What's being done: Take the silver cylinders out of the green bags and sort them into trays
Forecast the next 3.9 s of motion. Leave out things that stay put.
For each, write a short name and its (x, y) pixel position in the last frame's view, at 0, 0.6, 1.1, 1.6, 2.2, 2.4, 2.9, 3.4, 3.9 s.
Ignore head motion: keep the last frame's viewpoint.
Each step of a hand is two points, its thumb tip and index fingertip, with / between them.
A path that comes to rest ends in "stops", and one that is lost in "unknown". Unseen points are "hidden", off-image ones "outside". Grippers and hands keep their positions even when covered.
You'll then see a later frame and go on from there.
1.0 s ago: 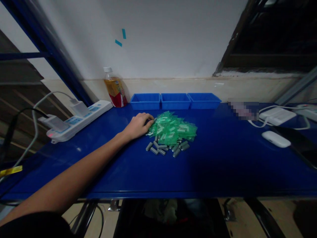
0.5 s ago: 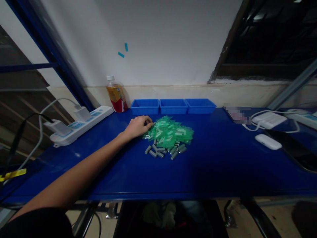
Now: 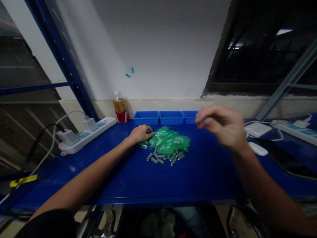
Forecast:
small silver cylinder: hidden hidden hidden (172, 125) (166, 133) (167, 133) (167, 134) (159, 125) (161, 112)
left hand: (153, 134)/(152, 133) (166, 135)/(165, 138) unknown

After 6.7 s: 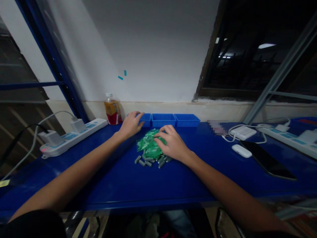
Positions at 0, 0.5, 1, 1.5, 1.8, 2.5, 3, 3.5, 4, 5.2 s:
small green plastic bag: hidden hidden hidden (155, 130) (162, 128) (154, 126) (155, 133) (162, 135) (154, 133) (138, 144)
left hand: (144, 122)/(145, 114) (150, 137)/(150, 133) (152, 137)/(149, 131) (154, 129)/(155, 126) (163, 143)/(165, 132) (151, 128)/(152, 126) (151, 124)/(157, 134) (154, 136)/(160, 132) (153, 124)/(155, 131) (138, 144)/(143, 139)
right hand: (157, 139)/(154, 138) (158, 139)/(157, 138) (157, 138)/(157, 140) (162, 125)/(161, 140) (165, 126)/(167, 132) (158, 137)/(155, 130) (163, 134)/(155, 130) (164, 125)/(160, 134) (163, 133)/(155, 129) (146, 122)/(146, 113)

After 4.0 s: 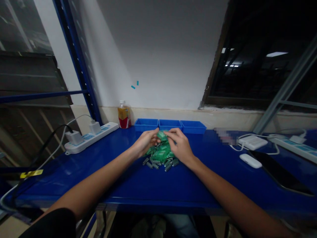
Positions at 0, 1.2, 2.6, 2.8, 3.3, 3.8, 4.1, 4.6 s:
small green plastic bag: (161, 136) (146, 146) (139, 148) (139, 148) (139, 148) (139, 148) (141, 149) (142, 141)
small green plastic bag: hidden hidden (165, 137) (165, 136) (151, 124) (148, 123) stops
left hand: (161, 128)/(163, 135) (146, 146)/(150, 142) (164, 145)/(168, 143) (169, 148)/(170, 143) (151, 124)/(149, 125) (149, 123)/(145, 115) (140, 157)/(143, 147) (145, 145)/(140, 137)
right hand: (170, 137)/(162, 133) (155, 127)/(155, 118) (169, 140)/(166, 146) (172, 140)/(166, 139) (172, 146)/(163, 142) (170, 146)/(166, 144) (167, 149)/(163, 147) (165, 151)/(162, 150)

